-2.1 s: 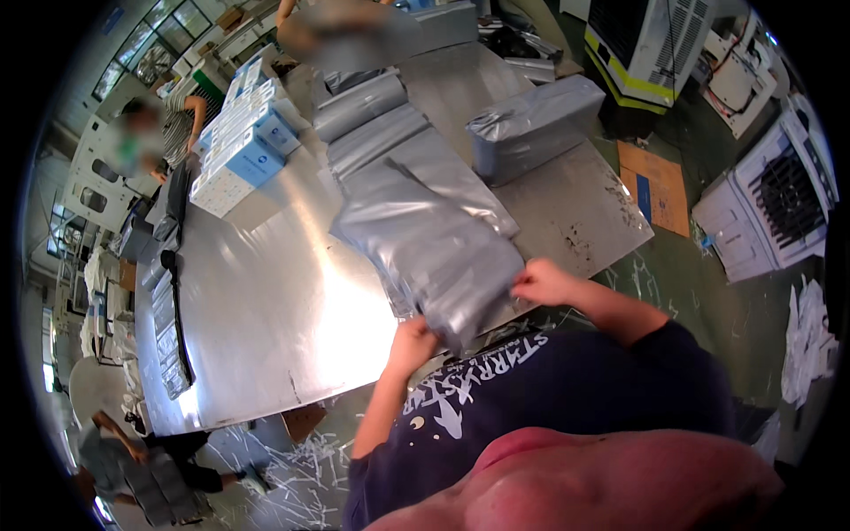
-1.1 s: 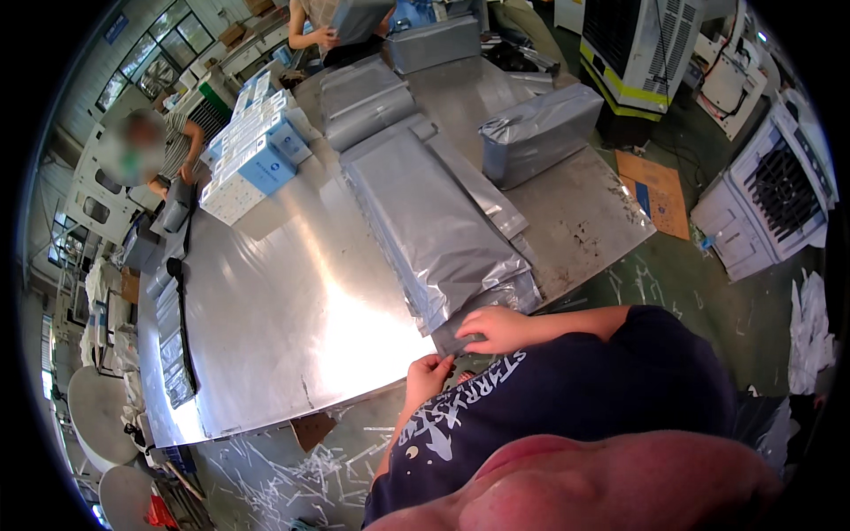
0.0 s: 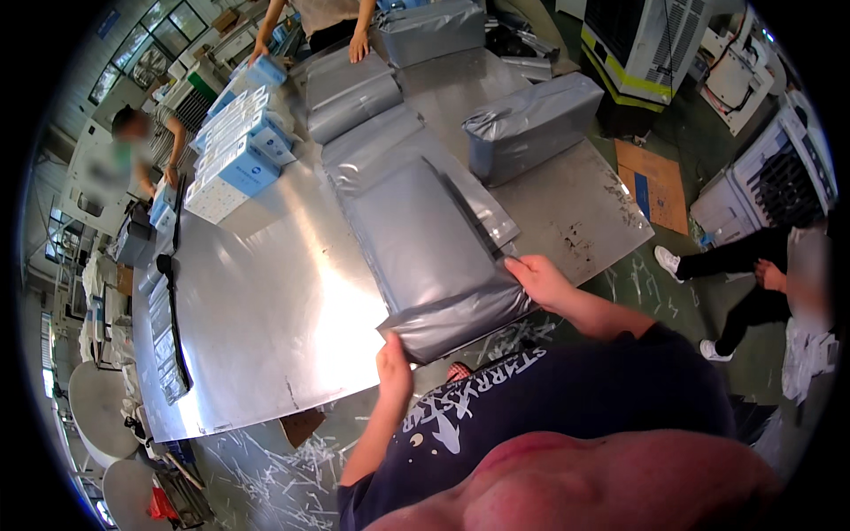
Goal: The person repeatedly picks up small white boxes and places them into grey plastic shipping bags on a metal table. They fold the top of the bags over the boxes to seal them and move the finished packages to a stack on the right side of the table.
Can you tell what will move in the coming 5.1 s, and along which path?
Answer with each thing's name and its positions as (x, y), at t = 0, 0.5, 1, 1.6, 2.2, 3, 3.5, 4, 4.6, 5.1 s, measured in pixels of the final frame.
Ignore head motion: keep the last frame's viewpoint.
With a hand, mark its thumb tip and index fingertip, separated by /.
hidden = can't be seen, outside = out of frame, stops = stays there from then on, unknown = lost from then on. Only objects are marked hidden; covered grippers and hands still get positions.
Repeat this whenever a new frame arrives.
grey plastic shipping bag: (428, 252) (416, 246) (587, 160) (534, 128) (534, 128) (534, 128) (534, 128) hidden hidden hidden
white and blue tissue box: (231, 183) (231, 183) (231, 183) (231, 183) (232, 211) (308, 358) (340, 292) (444, 310) (456, 294) (461, 287)
grey plastic shipping bag: hidden (406, 203) (406, 203) (406, 203) (406, 203) (406, 203) (406, 203) (399, 189) (409, 178) (399, 185)
left hand: (401, 335)/(416, 342) (442, 333)/(413, 295) (525, 181)/(565, 157) (287, 181)/(279, 154) (269, 222)/(259, 207) (288, 360)/(278, 341) (264, 284)/(260, 257) (376, 233)/(371, 220) (385, 222)/(381, 224) (391, 255)/(381, 242)
right hand: (500, 272)/(503, 285) (471, 279)/(467, 238) (571, 271)/(566, 261) (421, 266)/(413, 236) (452, 318)/(439, 305) (411, 355)/(401, 344) (408, 331)/(394, 268) (452, 224)/(453, 223) (469, 214)/(468, 213) (479, 208)/(475, 204)

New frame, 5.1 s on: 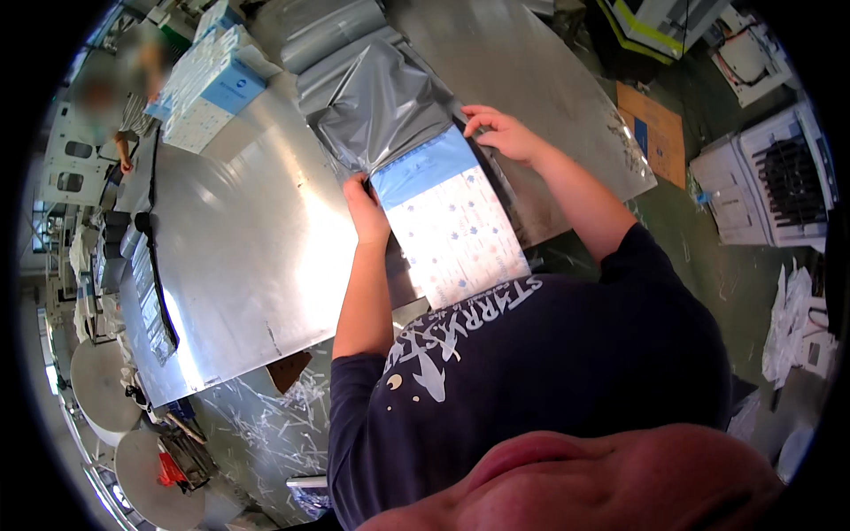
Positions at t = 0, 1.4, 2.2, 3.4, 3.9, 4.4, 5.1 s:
grey plastic shipping bag: (382, 109) (452, 185) (450, 147) (453, 137) (472, 168) (519, 72) (525, 55)
left hand: (373, 184)/(362, 170) (435, 306)/(433, 303) (422, 272)/(417, 278) (404, 246)/(427, 226) (435, 229)/(439, 236) (505, 156)/(494, 87) (582, 248)/(622, 45)
right hand: (471, 135)/(467, 130) (542, 258)/(539, 252) (453, 259)/(444, 247) (573, 232)/(552, 219) (537, 208)/(532, 213) (579, 114)/(573, 101) (508, 195)/(499, 181)

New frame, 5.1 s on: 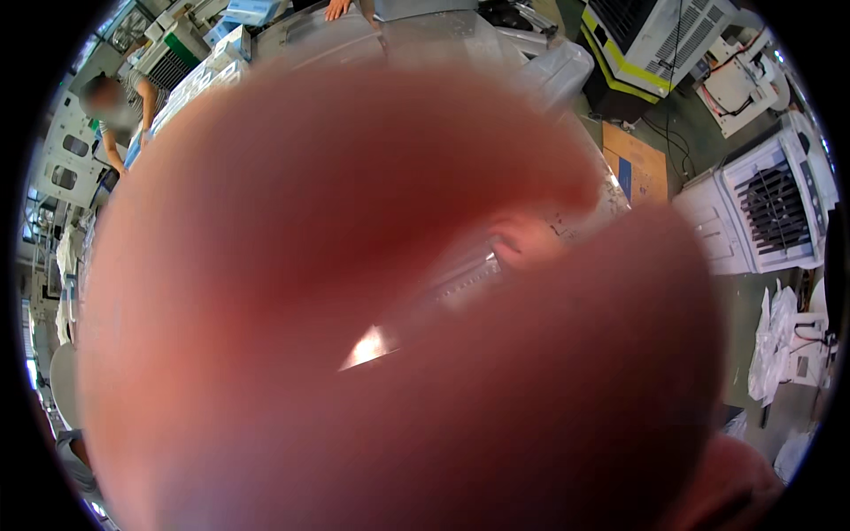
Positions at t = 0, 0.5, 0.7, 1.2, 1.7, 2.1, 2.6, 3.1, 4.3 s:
white and blue tissue box: (216, 121) (216, 121) (202, 126) (230, 179) (284, 335) (315, 328) (335, 338) (339, 341) (405, 278)
grey plastic shipping bag: (375, 191) (375, 191) (375, 191) (375, 191) (375, 191) (375, 191) (375, 191) (375, 191) (385, 155)
left hand: (591, 350)/(645, 192) (107, 276)/(98, 239) (218, 112)/(204, 91) (247, 145)/(232, 134) (247, 327)/(225, 316) (283, 331)/(262, 313) (301, 337)/(279, 322) (308, 355)/(282, 342) (329, 204)/(320, 186)
right hand: (500, 247)/(492, 233) (359, 188)/(359, 161) (352, 190)/(353, 162) (301, 206)/(293, 174) (374, 307)/(352, 283) (409, 362)/(380, 338) (419, 369)/(396, 334) (403, 362)/(389, 327) (444, 214)/(440, 207)

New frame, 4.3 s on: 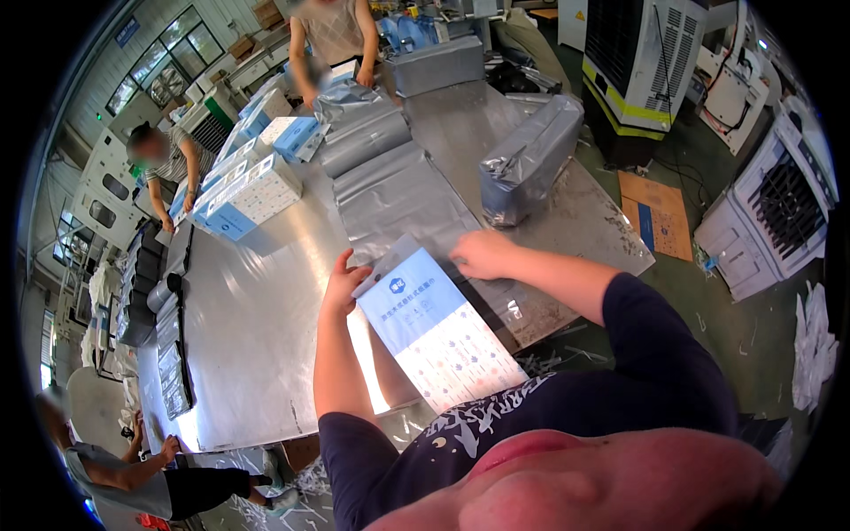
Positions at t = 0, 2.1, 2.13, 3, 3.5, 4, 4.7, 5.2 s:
grey plastic shipping bag: (412, 219) (423, 254) (425, 254) (427, 257) (431, 262) (431, 182) (537, 174) (537, 174)
white and blue tissue box: (252, 196) (252, 196) (252, 196) (252, 196) (252, 196) (252, 196) (249, 204) (259, 259)
left hand: (364, 264)/(355, 248) (440, 361)/(436, 365) (443, 362)/(440, 368) (396, 378)/(398, 363) (402, 335)/(411, 341) (470, 318)/(444, 279) (302, 183)/(292, 150) (268, 220)/(251, 216)
right hand: (467, 267)/(464, 262) (512, 333)/(511, 327) (509, 332)/(507, 325) (588, 353)/(584, 355) (498, 273)/(497, 286) (520, 276)/(530, 223) (529, 265)/(534, 257) (409, 244)/(398, 218)

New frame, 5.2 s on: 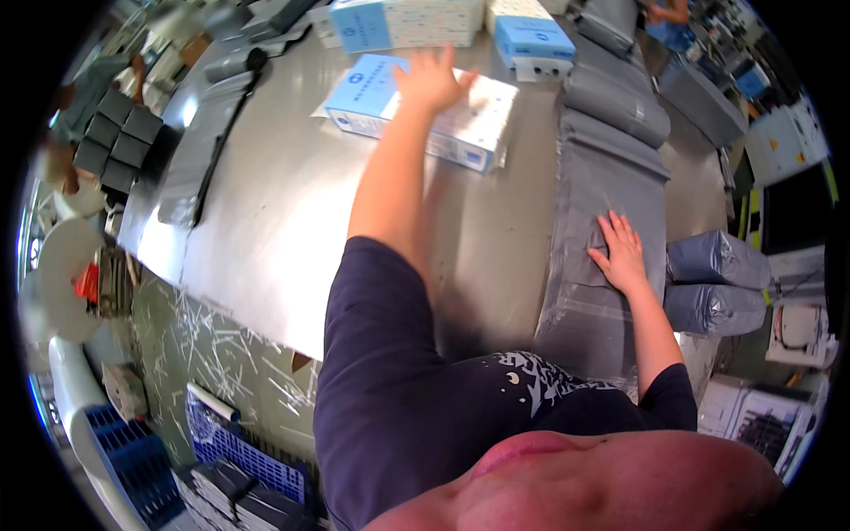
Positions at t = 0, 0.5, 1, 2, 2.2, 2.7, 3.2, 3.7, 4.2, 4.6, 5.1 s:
white and blue tissue box: (418, 109) (480, 359) (582, 378) (579, 340) (579, 340) (551, 336) (587, 343) hidden hidden hidden hidden
grey plastic shipping bag: (604, 259) (604, 259) (619, 231) (589, 230) (590, 210) (578, 221) (596, 244) (616, 277) (620, 292) (611, 308) (606, 294)
left hand: (481, 85)/(458, 59) (398, 320)/(381, 281) (568, 250)/(572, 242) (543, 291)/(538, 282) (540, 275)/(539, 268) (531, 261)/(530, 254) (545, 323)/(542, 314) (539, 378)/(534, 373) (543, 391)/(532, 389) (492, 409)/(493, 396) (526, 375)/(520, 373)
right hand: (595, 253)/(606, 220) (495, 369)/(521, 302) (633, 320)/(632, 307) (624, 320)/(624, 311) (640, 261)/(643, 237) (615, 283)/(624, 262) (635, 306)/(642, 284) (631, 396)/(631, 385) (568, 410)/(570, 395) (607, 445)/(607, 439) (625, 385)/(621, 378)

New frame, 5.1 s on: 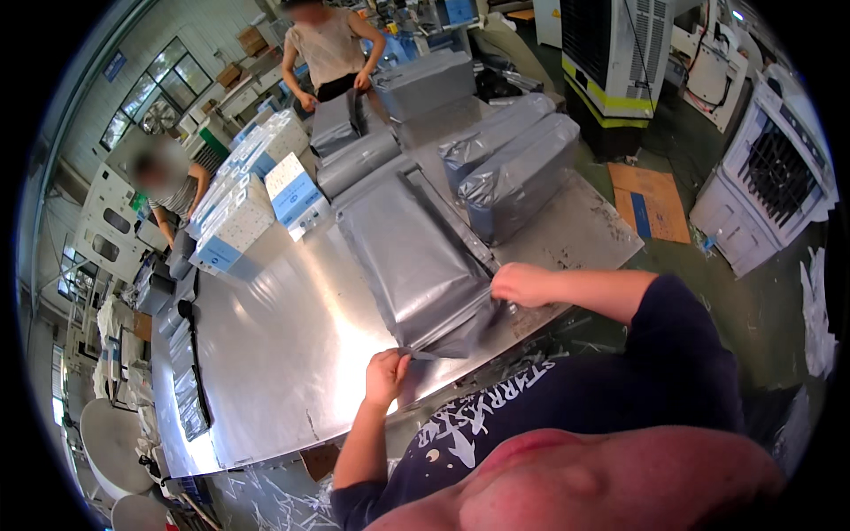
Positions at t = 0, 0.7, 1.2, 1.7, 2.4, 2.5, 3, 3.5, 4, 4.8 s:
grey plastic shipping bag: (418, 265) (422, 261) (559, 191) (538, 182) stops
white and blue tissue box: (295, 194) (295, 194) (295, 194) (291, 190) (330, 367) (322, 347) (453, 321) (453, 317) (451, 305) hidden
grey plastic shipping bag: hidden hidden (409, 253) (409, 253) (409, 253) (409, 253) (416, 224) (403, 224) (387, 222) (423, 247)
left hand: (409, 358)/(408, 361) (424, 317)/(404, 295) (529, 246)/(534, 207) (313, 210)/(299, 197) (286, 373)/(281, 359) (282, 362)/(266, 343) (390, 270)/(393, 266) (382, 271)/(381, 267) (380, 275)/(377, 267) (436, 341)/(437, 339)
right hand: (500, 295)/(498, 294) (472, 262)/(470, 241) (556, 250)/(547, 246) (545, 251)/(536, 243) (342, 358)/(339, 329) (354, 350)/(344, 307) (458, 249)/(460, 247) (456, 249)/(452, 249) (457, 250)/(444, 231) (523, 290)/(526, 286)

